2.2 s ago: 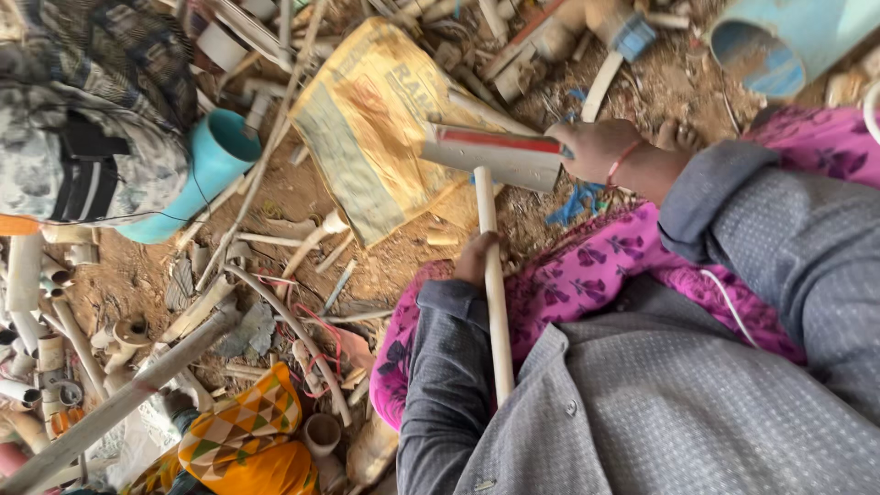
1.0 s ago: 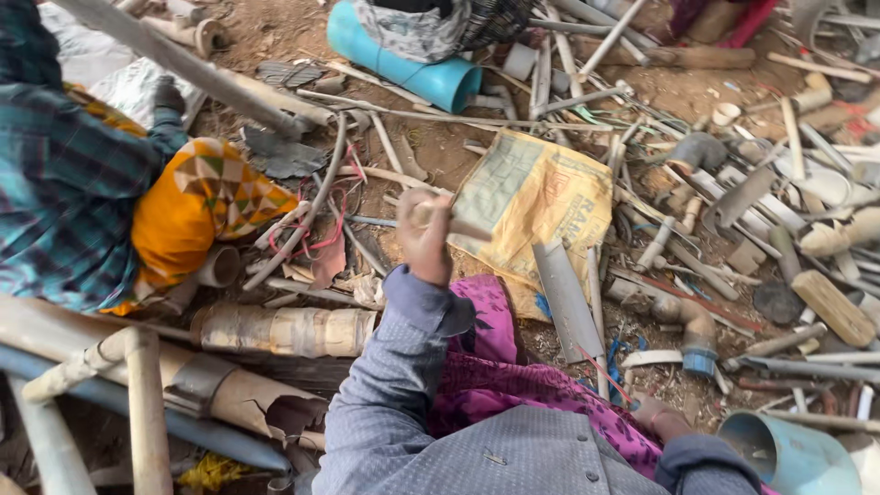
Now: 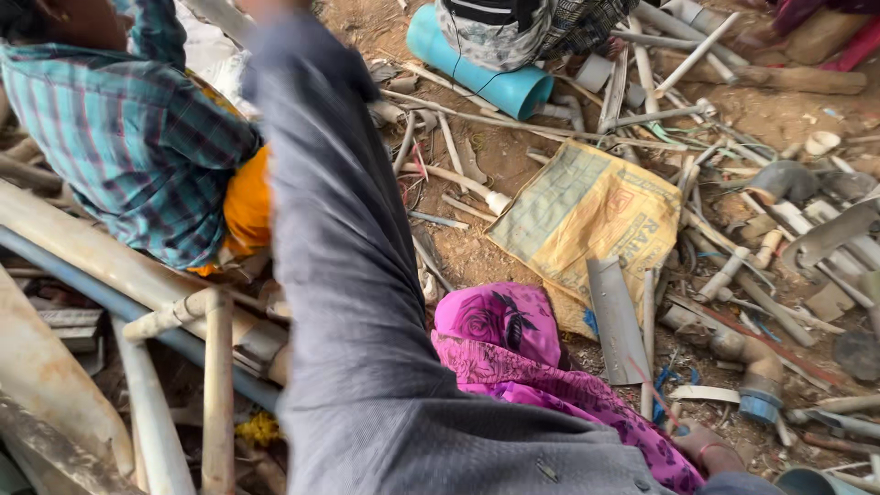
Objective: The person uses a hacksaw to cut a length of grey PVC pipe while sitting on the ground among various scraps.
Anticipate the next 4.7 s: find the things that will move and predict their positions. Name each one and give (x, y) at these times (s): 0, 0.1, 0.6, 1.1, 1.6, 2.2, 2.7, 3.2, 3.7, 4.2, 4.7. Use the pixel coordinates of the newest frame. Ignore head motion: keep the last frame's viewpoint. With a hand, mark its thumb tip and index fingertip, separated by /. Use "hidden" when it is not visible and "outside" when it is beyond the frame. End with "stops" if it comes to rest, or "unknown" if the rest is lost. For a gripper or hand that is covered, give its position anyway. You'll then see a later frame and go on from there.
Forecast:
wide grey PVC pipe piece: (617, 320) (617, 320) (617, 320) (617, 320) (617, 320) (617, 320) (617, 320) (617, 320) (651, 321) (686, 341) (732, 382)
red hacksaw blade with handle: (656, 392) (664, 392) (649, 388) (669, 417) (662, 409) (633, 370) (629, 358) (621, 343) (703, 319) (757, 343) outside
left hand: (426, 129)/(416, 132) (458, 162)/(444, 164) (601, 305)/(594, 288) (604, 394)/(610, 379) (592, 395)/(594, 384) (602, 391)/(602, 373) (602, 396)/(592, 388) (599, 397)/(592, 385) (589, 399)/(586, 385) (598, 391)/(599, 365) (602, 283)/(610, 280)
right hand: (637, 432)/(653, 413) (640, 432)/(659, 412) (637, 427)/(647, 408) (655, 443)/(662, 441) (664, 459)/(674, 446) (638, 414)/(653, 404) (651, 386)/(651, 386) (635, 376)/(638, 367) (672, 336)/(662, 337) (719, 398)/(705, 393) (870, 466)/(813, 448)

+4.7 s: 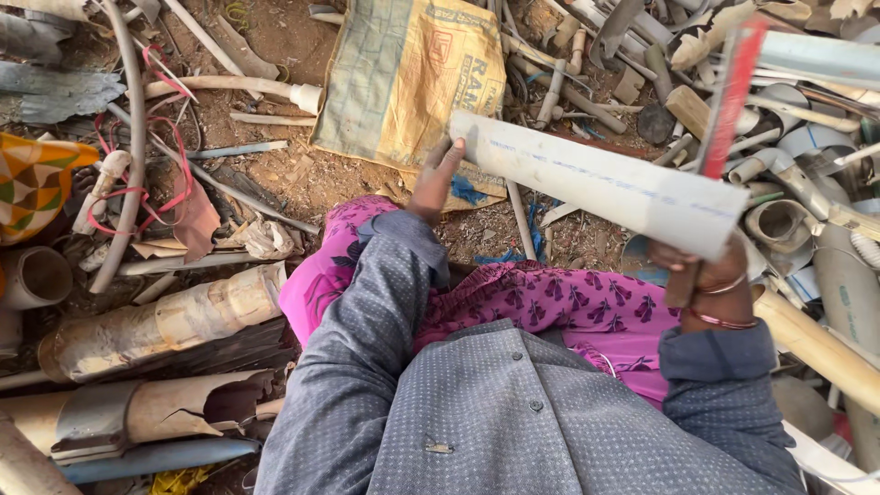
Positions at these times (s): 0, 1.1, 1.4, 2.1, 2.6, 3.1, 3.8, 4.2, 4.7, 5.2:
wide grey PVC pipe piece: (595, 183) (495, 91) (509, 124) (523, 130) (525, 129) (501, 139) (496, 144) (493, 145) (477, 153) (475, 144)
red hacksaw blade with handle: (729, 110) (590, 150) (457, 213) hidden hidden (531, 194) (536, 188) (539, 185) (529, 187) (564, 156)
left hand: (458, 142)/(458, 133) (405, 135)/(426, 129) (418, 146)/(439, 148) (427, 151)/(447, 152) (419, 155)/(440, 155) (420, 151)/(440, 151) (428, 148)/(439, 154) (430, 151)/(436, 159) (438, 148)/(440, 154) (432, 147)/(431, 152)
right hand: (712, 204)/(671, 209) (567, 212)/(568, 210) (484, 261)/(485, 228) (521, 230)/(521, 201) (537, 218)/(538, 207) (528, 209)/(533, 189) (503, 226)/(506, 209) (527, 213)/(525, 203) (524, 222)/(531, 197) (561, 207)/(554, 211)

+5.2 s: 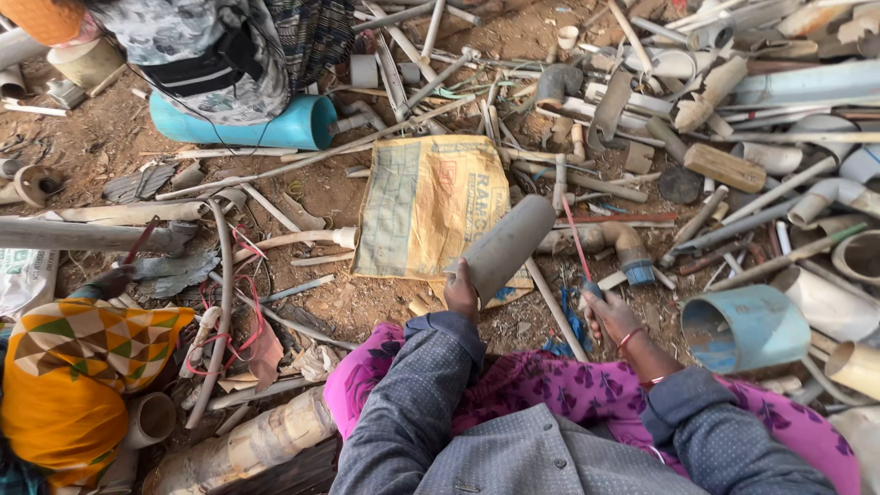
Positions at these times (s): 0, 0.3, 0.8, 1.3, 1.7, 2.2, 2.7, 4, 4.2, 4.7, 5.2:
wide grey PVC pipe piece: (503, 250) (493, 232) (467, 206) (467, 203) (490, 226) (511, 246) (517, 255) (515, 275) (514, 280) (512, 274) (506, 279)
red hacksaw blade with handle: (579, 247) (580, 234) (567, 246) (550, 243) (555, 249) (526, 280) (507, 291) (516, 286) (544, 285) (523, 283) (534, 281)
left hand: (459, 260)/(463, 264) (441, 261)/(451, 260) (414, 252)/(427, 243) (412, 266)/(428, 256) (431, 270)/(450, 263) (450, 280)/(467, 278) (454, 281)/(473, 278) (463, 290)/(476, 292) stops
right hand: (587, 294)/(584, 299) (596, 285)/(590, 284) (583, 309)/(576, 298) (566, 308)/(561, 293) (570, 308)/(568, 290) (537, 340)/(536, 334) (526, 345)/(530, 331) (536, 332)/(540, 320) (544, 329)/(542, 326) (540, 331)/(539, 327) (544, 323)/(543, 325)

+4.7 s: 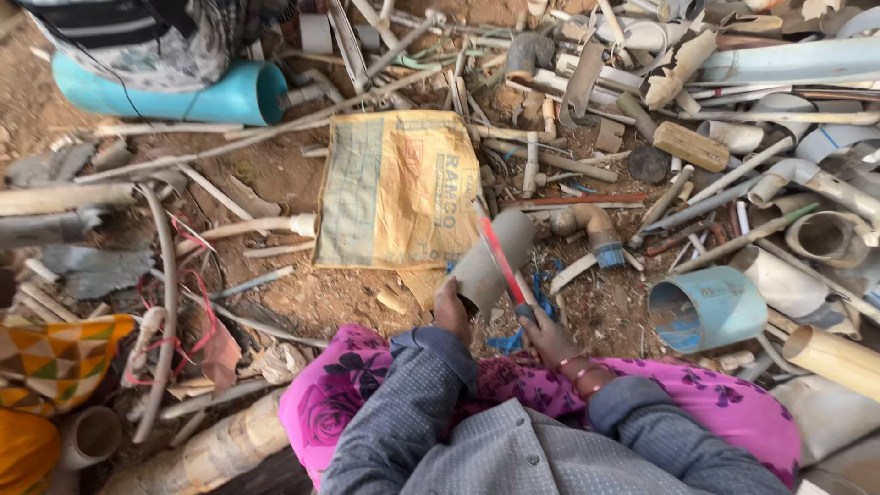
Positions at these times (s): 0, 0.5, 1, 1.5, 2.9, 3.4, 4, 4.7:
wide grey PVC pipe piece: (492, 260) (486, 265) (486, 268) (476, 269) (482, 264) (482, 273) (479, 259) (489, 269)
right hand: (523, 317)/(522, 311) (527, 308)/(525, 309) (518, 315)/(518, 310) (518, 313)/(518, 313) (518, 316)/(524, 303) (516, 320)/(516, 316) (507, 322)/(503, 317) (512, 321)/(511, 317)

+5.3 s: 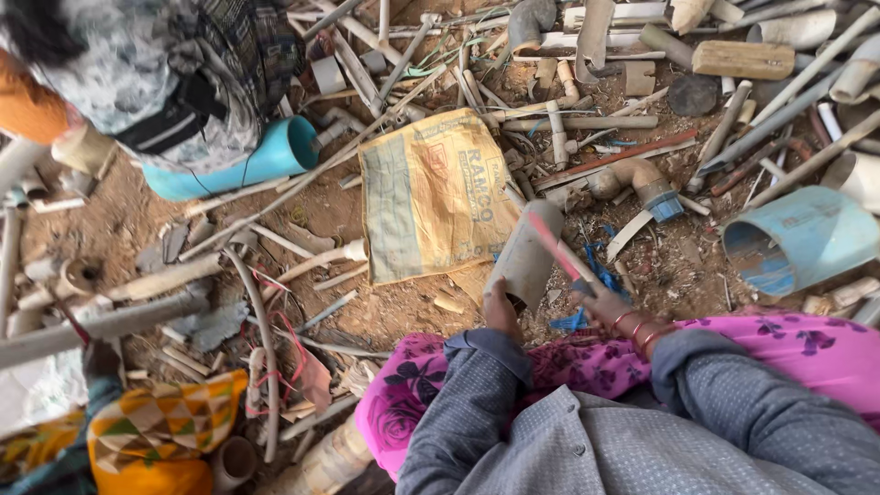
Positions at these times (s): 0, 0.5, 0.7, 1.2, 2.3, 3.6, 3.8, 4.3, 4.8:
wide grey PVC pipe piece: (525, 254) (529, 261) (530, 251) (521, 230) (547, 201) (542, 207) (543, 205) (539, 191) (532, 175)
red hacksaw blade with handle: (557, 250) (568, 253) (527, 261) (537, 244) (631, 155) (599, 233) (584, 192) (566, 204) (531, 239)
left hand: (497, 279)/(503, 282) (502, 277)/(508, 283) (501, 273)/(509, 278) (492, 269)/(497, 266) (463, 260)/(479, 249) stops
right hand: (572, 293)/(576, 279) (574, 295)/(584, 281) (563, 303)/(568, 284) (572, 288)/(581, 268) (645, 208)/(657, 190) (608, 257)/(610, 236) (613, 249)/(618, 237) (605, 264)/(607, 264) (578, 291)/(570, 284)

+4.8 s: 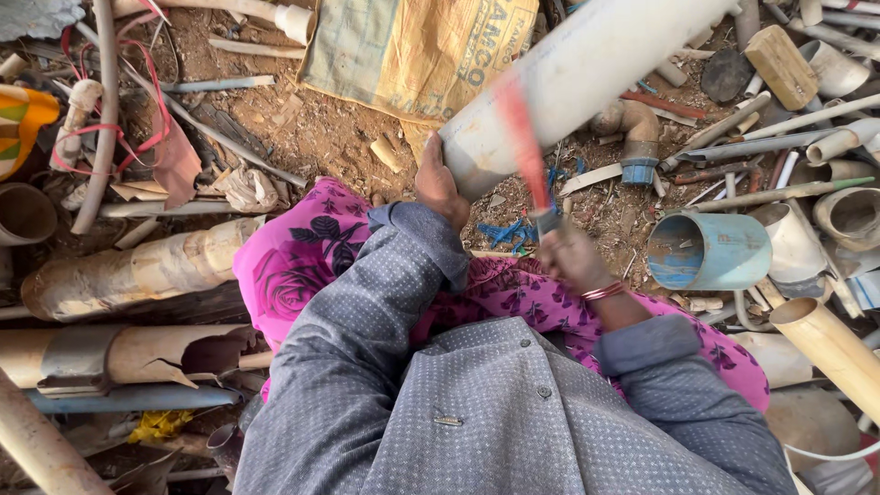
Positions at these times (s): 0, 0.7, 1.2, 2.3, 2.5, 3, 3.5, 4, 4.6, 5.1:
wide grey PVC pipe piece: (577, 71) (559, 78) (551, 82) (532, 95) (541, 89) (525, 92) (522, 88) (532, 91) (533, 96) (540, 90)
red hacksaw blade with handle: (527, 148) (575, 112) (542, 127) (556, 121) (474, 174) (501, 152) (473, 175) (467, 179) (486, 174) (495, 174)
right hand: (546, 233)/(534, 217) (574, 208)/(553, 213) (550, 223)/(537, 228) (561, 210)/(542, 217) (524, 245)/(519, 249) (539, 229)/(525, 233) (522, 246)/(517, 243) (516, 247)/(515, 237) (529, 243)/(521, 237) (533, 241)/(521, 230)

